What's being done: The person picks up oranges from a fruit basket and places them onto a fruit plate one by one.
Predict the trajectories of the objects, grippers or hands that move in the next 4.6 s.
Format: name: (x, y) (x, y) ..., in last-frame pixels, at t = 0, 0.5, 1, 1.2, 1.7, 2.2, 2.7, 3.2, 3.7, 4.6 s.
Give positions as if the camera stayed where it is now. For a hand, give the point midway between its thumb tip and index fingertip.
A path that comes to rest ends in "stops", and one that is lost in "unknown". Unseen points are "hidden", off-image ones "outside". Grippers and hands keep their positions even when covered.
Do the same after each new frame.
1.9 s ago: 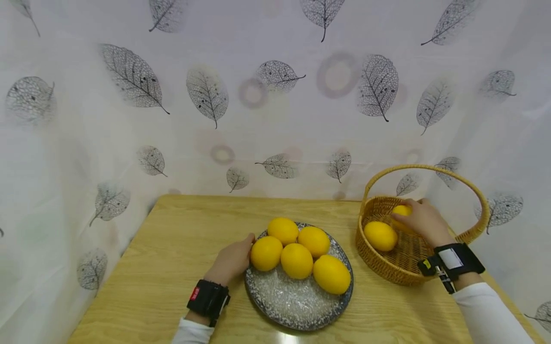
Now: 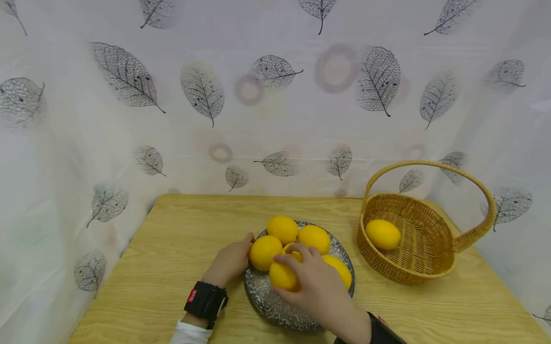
yellow orange: (287, 273) (271, 285) (271, 290) (271, 291) (274, 291) stops
right hand: (272, 275) (257, 288) (258, 294) (258, 296) (260, 299) (262, 299) (263, 298) (262, 299) (262, 300) (322, 224)

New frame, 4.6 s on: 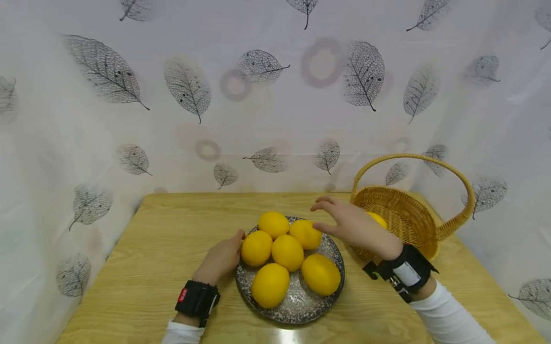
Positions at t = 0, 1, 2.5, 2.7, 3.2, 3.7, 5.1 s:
yellow orange: (372, 226) (371, 225) (371, 226) (373, 222) (370, 213) (360, 216) (302, 283)
right hand: (312, 218) (355, 219) (359, 220) (362, 217) (363, 209) (353, 214) (292, 283)

